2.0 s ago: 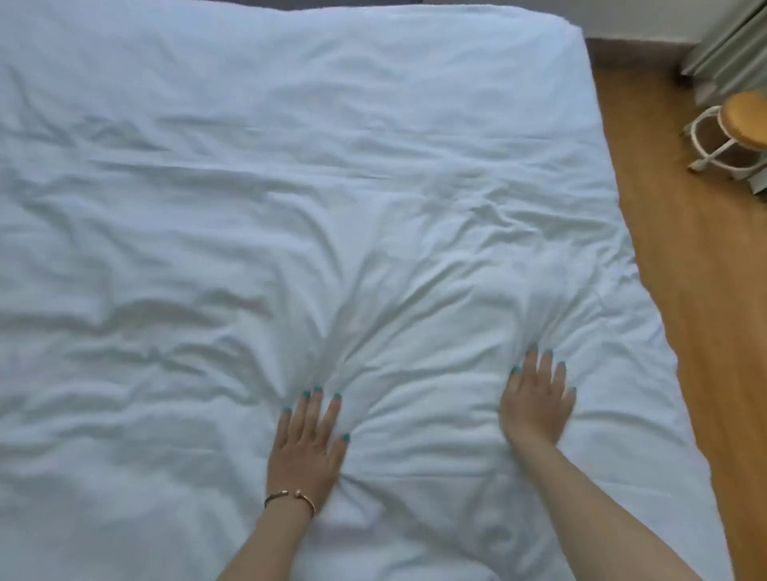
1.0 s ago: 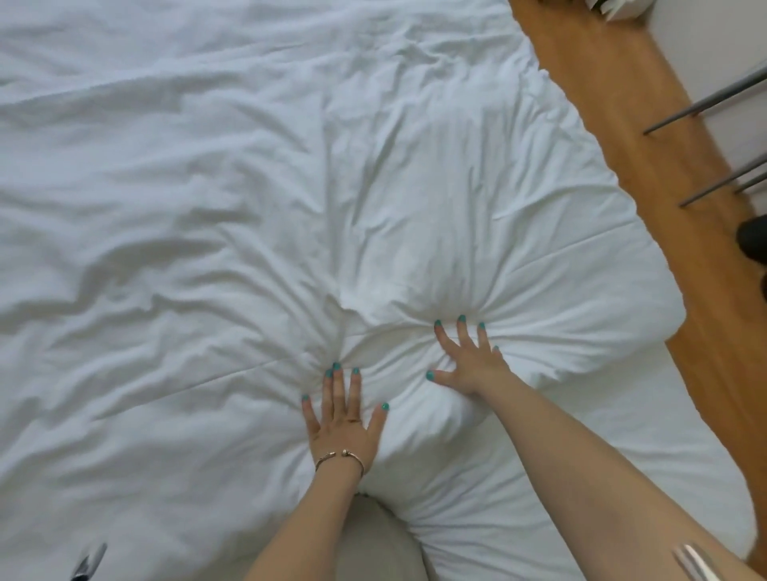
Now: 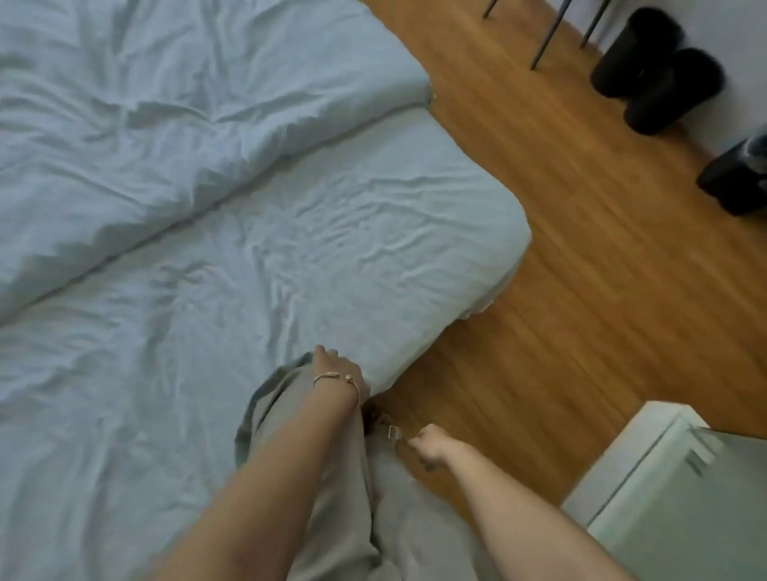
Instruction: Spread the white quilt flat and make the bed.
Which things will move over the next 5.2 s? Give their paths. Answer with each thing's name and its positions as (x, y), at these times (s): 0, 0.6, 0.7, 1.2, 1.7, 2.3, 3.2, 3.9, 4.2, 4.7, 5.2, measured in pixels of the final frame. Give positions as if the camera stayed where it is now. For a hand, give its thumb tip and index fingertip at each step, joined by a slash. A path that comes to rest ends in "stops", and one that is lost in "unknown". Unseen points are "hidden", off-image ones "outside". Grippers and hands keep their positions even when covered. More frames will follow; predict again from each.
left hand: (359, 375)/(347, 375) outside outside outside/(389, 574) (588, 418)/(570, 406) (653, 208)/(635, 222) outside outside outside outside outside
right hand: (410, 442)/(414, 455) outside outside outside (649, 470)/(644, 475) (727, 231)/(714, 239) outside outside outside outside outside

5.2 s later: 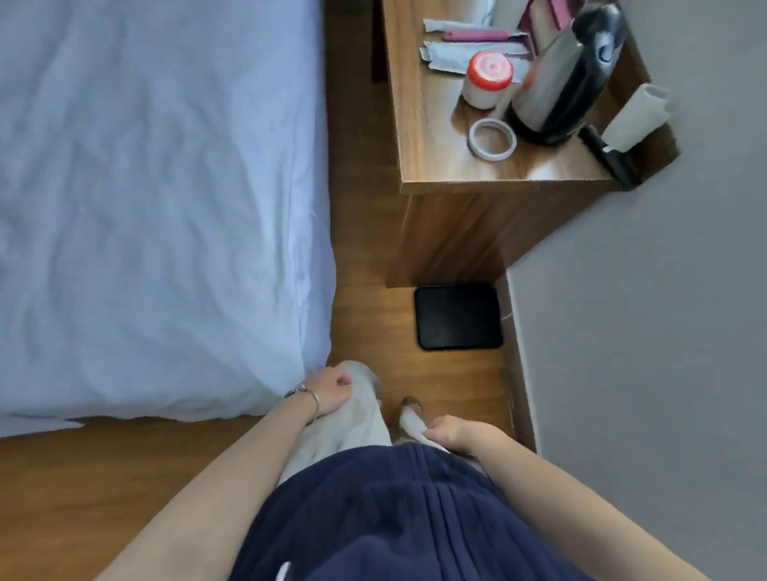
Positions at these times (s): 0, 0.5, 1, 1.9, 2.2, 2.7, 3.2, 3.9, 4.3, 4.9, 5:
white quilt: (150, 204) (150, 204) (150, 204) (82, 152) (39, 140) outside outside outside outside stops
left hand: (347, 388)/(355, 391) (298, 304)/(291, 317) (257, 264)/(223, 270) (233, 280)/(222, 273) (189, 243)/(178, 261) (160, 368)/(118, 363) outside outside (75, 271)/(76, 289) (20, 554)/(48, 558) outside/(11, 558)
right hand: (422, 432)/(431, 433) (339, 284)/(350, 286) (277, 192)/(252, 189) (225, 188)/(223, 191) (230, 194)/(185, 203) (197, 134)/(176, 141) outside outside (53, 236)/(45, 235) (6, 493)/(33, 470) outside

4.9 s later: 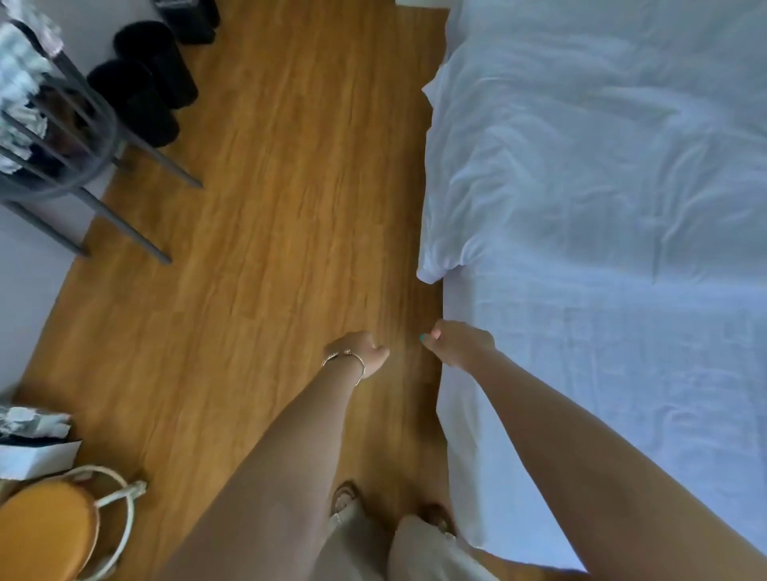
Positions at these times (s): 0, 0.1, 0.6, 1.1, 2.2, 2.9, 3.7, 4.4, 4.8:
white quilt: (611, 162) (611, 162) (611, 162) (611, 162) (636, 104) (633, 74) (618, 47) (629, 49) (623, 57)
left hand: (380, 347)/(369, 359) (387, 320)/(374, 331) (492, 105)/(480, 109) (536, 58)/(553, 60) (613, 64)/(607, 74) (605, 21)/(587, 41) (534, 28)/(528, 47) (525, 57)/(536, 70) (540, 85)/(549, 90)
right hand: (427, 331)/(435, 336) (418, 308)/(426, 315) (523, 124)/(541, 121) (538, 74)/(573, 80) (476, 78)/(513, 72) (476, 28)/(509, 34) (442, 23)/(465, 33) (511, 51)/(509, 66) (524, 86)/(524, 100)

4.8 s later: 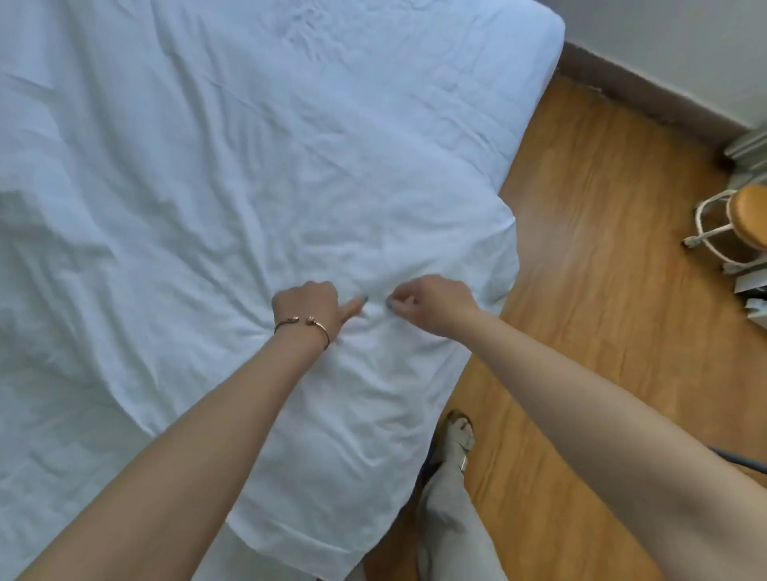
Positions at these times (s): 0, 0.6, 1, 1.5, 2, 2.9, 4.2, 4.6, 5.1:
white quilt: (204, 264) (293, 211) (355, 117) (107, 160) outside stops
left hand: (360, 295)/(327, 304) (435, 214)/(393, 202) (528, 192)/(476, 209) (628, 96)/(610, 123) (635, 7)/(629, 16) outside outside outside outside
right hand: (392, 301)/(387, 295) (486, 231)/(458, 216) (588, 170)/(577, 181) (664, 79)/(659, 97) (677, 3)/(665, 19) outside outside outside outside

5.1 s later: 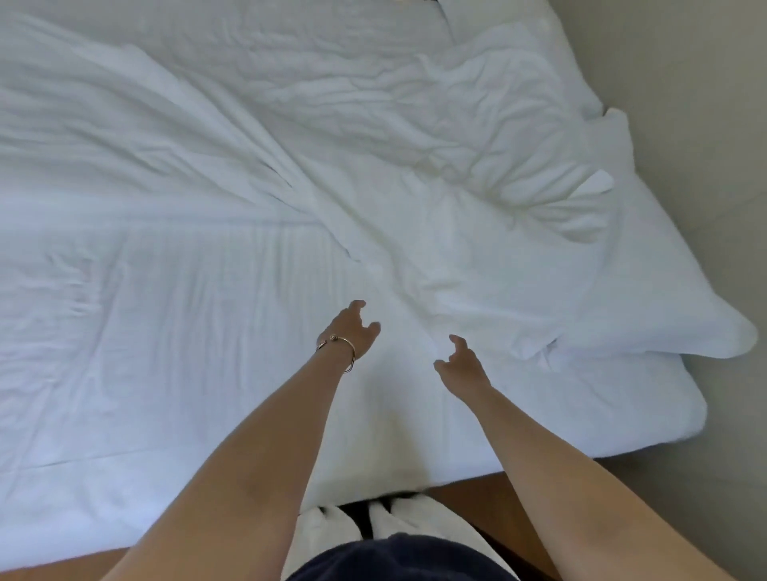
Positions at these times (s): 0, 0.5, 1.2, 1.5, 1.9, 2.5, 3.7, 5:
white quilt: (324, 168) (324, 168) (416, 155) (410, 162) (408, 112) (414, 128) (445, 107) (378, 113)
left hand: (375, 321)/(361, 302) (396, 285)/(385, 247) (404, 215)/(362, 183) (378, 223)/(371, 191) (407, 86)/(410, 48) (423, 111)/(440, 92) (435, 75)/(423, 44) (370, 95)/(352, 80)
right hand: (442, 363)/(451, 335) (465, 314)/(478, 274) (492, 237)/(530, 214) (507, 237)/(514, 227) (537, 96)/(550, 65) (462, 147)/(465, 125) (513, 35)/outside (420, 83)/(422, 70)

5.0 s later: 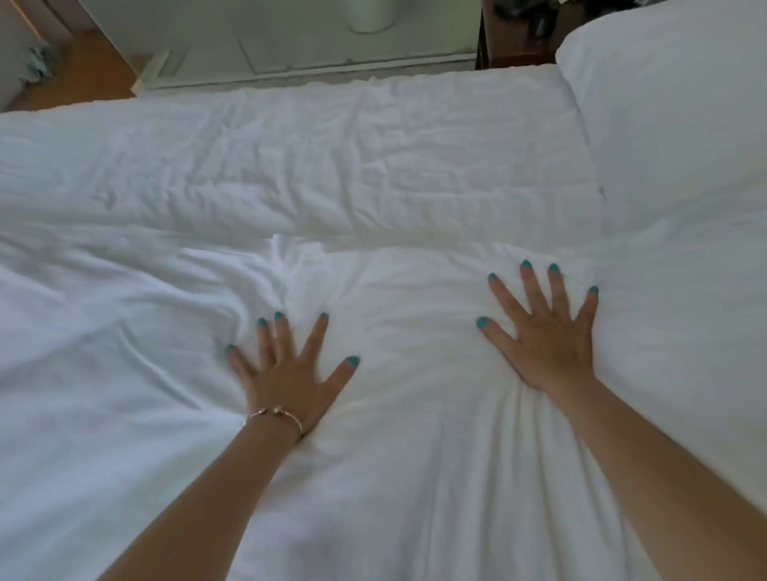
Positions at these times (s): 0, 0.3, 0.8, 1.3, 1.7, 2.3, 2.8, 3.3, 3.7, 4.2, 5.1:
white quilt: (360, 407) (318, 390) (293, 399) (257, 417) (302, 513) outside outside outside outside outside (55, 507)
left hand: (349, 356)/(319, 311) (338, 369)/(315, 322) (334, 356)/(314, 308) (218, 399)/(202, 352) outside outside outside unknown
right hand: (483, 320)/(498, 275) (480, 311)/(493, 272) (412, 305)/(433, 270) (438, 398)/(460, 360) outside outside outside outside outside (69, 561)/(136, 489) (270, 468)/(290, 414)

